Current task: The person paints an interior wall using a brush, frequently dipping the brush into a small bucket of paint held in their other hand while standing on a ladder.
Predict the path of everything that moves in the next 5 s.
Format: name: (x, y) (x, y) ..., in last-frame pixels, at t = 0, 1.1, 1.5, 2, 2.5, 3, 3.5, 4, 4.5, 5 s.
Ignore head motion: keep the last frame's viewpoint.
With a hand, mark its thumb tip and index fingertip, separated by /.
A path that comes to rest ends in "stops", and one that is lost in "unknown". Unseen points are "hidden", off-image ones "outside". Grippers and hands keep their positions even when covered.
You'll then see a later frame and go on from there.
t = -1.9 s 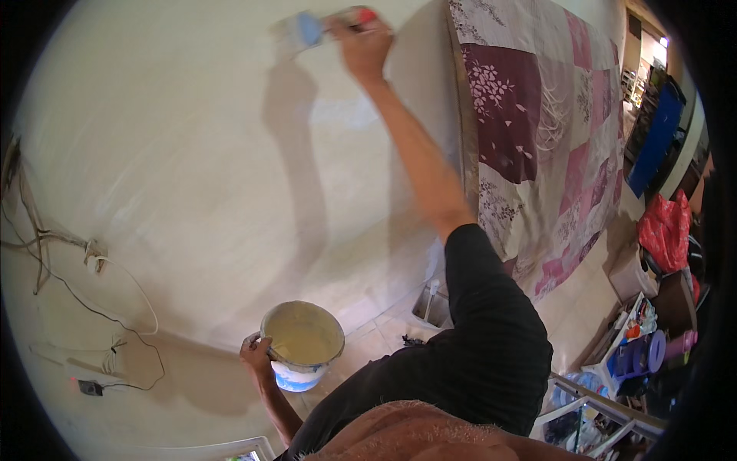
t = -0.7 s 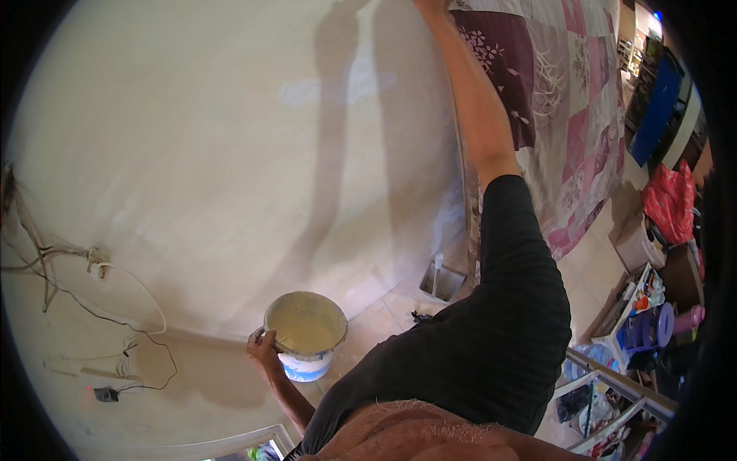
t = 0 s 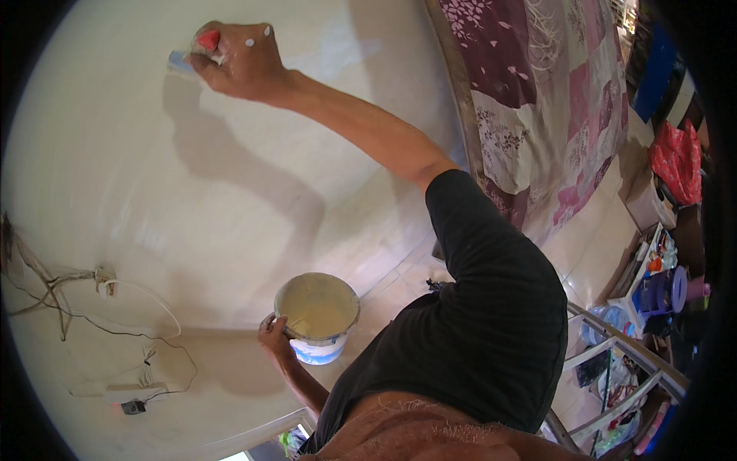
paintbrush with blue ferrule and red-tipped handle: (190, 54) (213, 35) outside (324, 253) (339, 280) (336, 277) (340, 288) (326, 272) (336, 264) (333, 264)
small paint bucket: (317, 312) (325, 329) (329, 323) (324, 303) (335, 298) (340, 300) (331, 294) (332, 297) (334, 296) (327, 290)
left hand: (283, 317)/(276, 312) (305, 338)/(301, 341) (307, 334)/(304, 338) (303, 317)/(299, 317) (313, 312)/(308, 310) (317, 312)/(311, 310) (307, 307)/(303, 307) (309, 311)/(304, 308) (309, 313)/(305, 315) (304, 307)/(301, 305)
right hand: (191, 63)/(205, 54) (221, 33)/(232, 29) outside (324, 243)/(327, 239) (333, 283)/(339, 272) (334, 281)/(337, 271) (345, 288)/(344, 280) (333, 277)/(332, 269) (338, 267)/(344, 259) (334, 262)/(339, 255)

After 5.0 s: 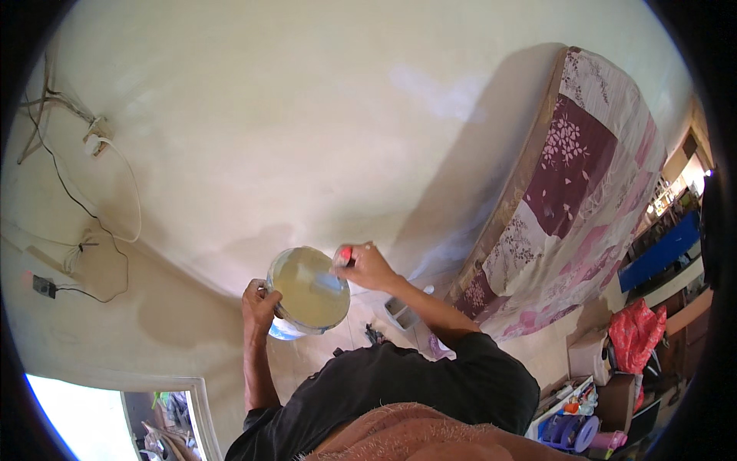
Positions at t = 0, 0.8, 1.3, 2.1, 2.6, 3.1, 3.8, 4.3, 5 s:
paintbrush with blue ferrule and red-tipped handle: (330, 271) (344, 221) (419, 32) (428, 29) (490, 38) outside (545, 74) (321, 19) hidden
small paint bucket: (307, 290) (305, 289) (289, 300) (286, 308) (282, 304) (289, 309) (294, 305) (295, 309) (296, 314)
left hand: (277, 294)/(273, 289) (273, 293)/(269, 286) (257, 301)/(253, 296) (255, 308)/(252, 305) (250, 308)/(247, 304) (258, 312)/(255, 309) (263, 306)/(260, 302) (264, 310)/(260, 305) (266, 317)/(263, 316)
right hand: (334, 270)/(341, 266) (351, 222)/(359, 221) (443, 38)/(445, 37) (423, 33)/(432, 40) (500, 37)/(504, 44) outside (561, 66)/(565, 76) (322, 31)/(337, 37) (520, 57)/(522, 67)

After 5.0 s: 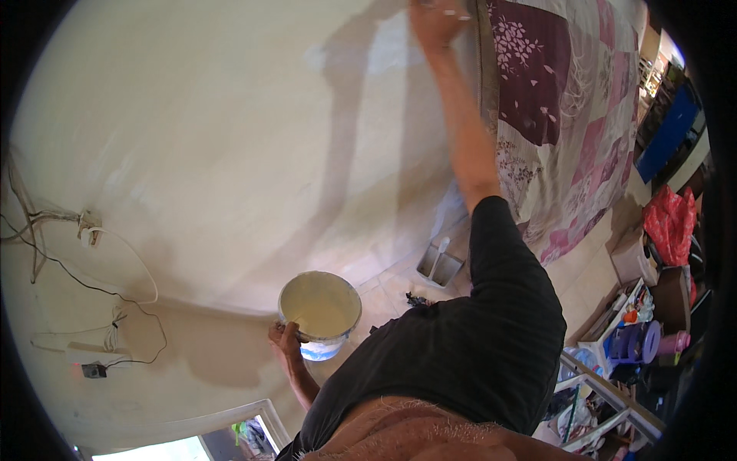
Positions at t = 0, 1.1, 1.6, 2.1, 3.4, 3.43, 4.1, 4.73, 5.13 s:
paintbrush with blue ferrule and red-tipped handle: hidden (314, 301) (316, 300) (316, 301) (324, 293) (327, 296) (316, 191) (326, 23) (436, 4)
left hand: (293, 324)/(291, 324) (285, 326)/(282, 322) (291, 331)/(287, 328) (292, 332)/(287, 327) (291, 332)/(286, 339) (291, 330)/(286, 337) (286, 319)/(284, 317) (279, 315)/(278, 314) (285, 313)/(283, 313)
right hand: outside (310, 299)/(321, 292) (311, 298)/(317, 289) (310, 301)/(315, 290) (329, 295)/(330, 290) (332, 297)/(334, 291) (327, 186)/(332, 183) (347, 18)/(350, 17) (433, 3)/(444, 8)

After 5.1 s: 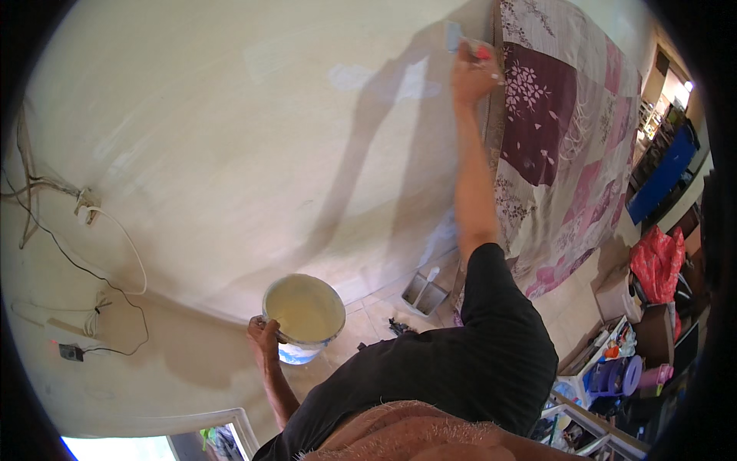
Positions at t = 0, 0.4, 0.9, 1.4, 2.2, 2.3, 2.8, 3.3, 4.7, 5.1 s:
paintbrush with blue ferrule and red-tipped handle: (463, 41) (215, 85) (485, 46) (221, 55) (443, 39) (353, 44) (353, 49) (423, 45) (327, 270) (306, 309)
small paint bucket: (303, 315) (299, 325) (302, 322) (306, 320) (318, 321) (315, 323) (308, 323) stops
left hand: (273, 322)/(271, 322) (269, 332)/(267, 333) (275, 328)/(272, 329) (277, 326)/(274, 324) (288, 331)/(286, 331) (287, 332)/(283, 333) (279, 334)/(277, 336) (284, 332)/(281, 337) (278, 328)/(274, 324) (280, 324)/(277, 321)
right hand: (460, 41)/(469, 47) (227, 93)/(235, 87) (486, 40)/(494, 45) (236, 66)/(245, 63) (426, 38)/(434, 46) (350, 57)/(355, 55) (355, 51)/(364, 58) (423, 41)/(440, 49) (336, 257)/(335, 247) (302, 307)/(308, 299)

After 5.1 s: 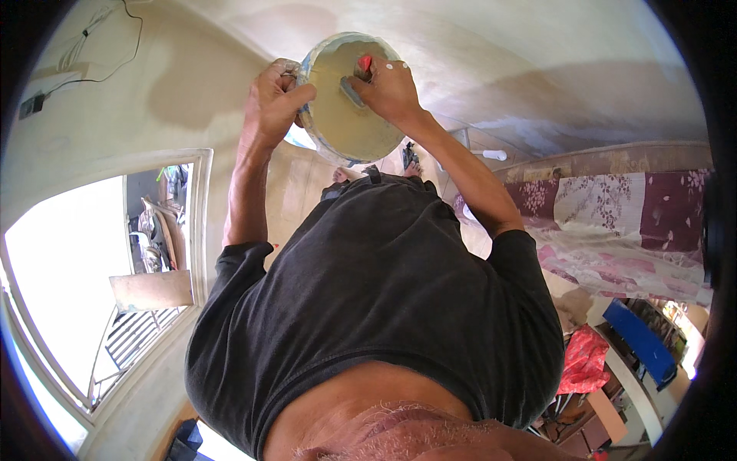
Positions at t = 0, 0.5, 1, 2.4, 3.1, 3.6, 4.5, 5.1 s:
paintbrush with blue ferrule and red-tipped handle: (355, 84) (372, 69) (374, 101) (399, 58) (400, 39) hidden hidden hidden
small paint bucket: (354, 99) (352, 100) (355, 100) (360, 89) (361, 90) (342, 94) (336, 104) (340, 97)
left hand: (313, 85)/(310, 79) (309, 92)/(307, 87) (308, 90)/(299, 91) (310, 81)/(306, 78) (312, 80)/(310, 75) (299, 87)/(295, 84) (296, 95)/(291, 95) (301, 92)/(296, 93)
right hand: (352, 79)/(367, 75) (377, 82)/(383, 73) (378, 105)/(383, 91) (405, 75)/(413, 64) (412, 49)/(420, 39) unknown

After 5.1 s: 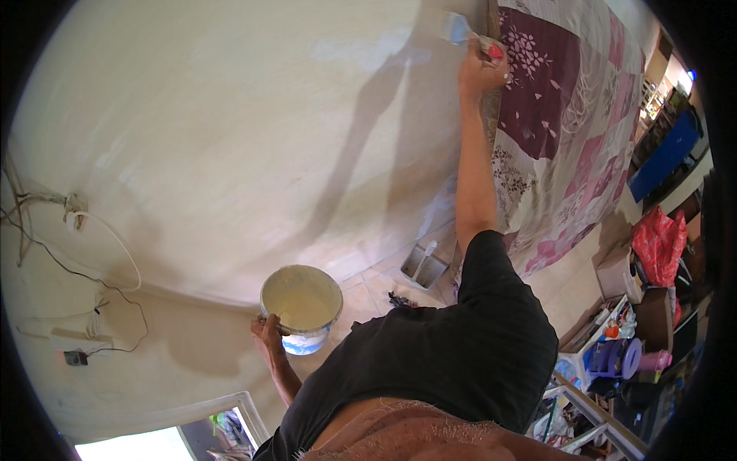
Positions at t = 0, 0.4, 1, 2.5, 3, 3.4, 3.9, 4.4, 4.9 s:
paintbrush with blue ferrule and red-tipped handle: (468, 36) (300, 59) (475, 53) (272, 90) (302, 253) (303, 286) (304, 281) (302, 277) (321, 284)
right hand: (467, 34)/(476, 40) (304, 78)/(306, 73) (458, 41)/(462, 44) (281, 109)/(280, 105) (304, 248)/(307, 241) (303, 288)/(307, 281) (305, 282)/(309, 275) (310, 282)/(308, 275) (325, 282)/(325, 272)

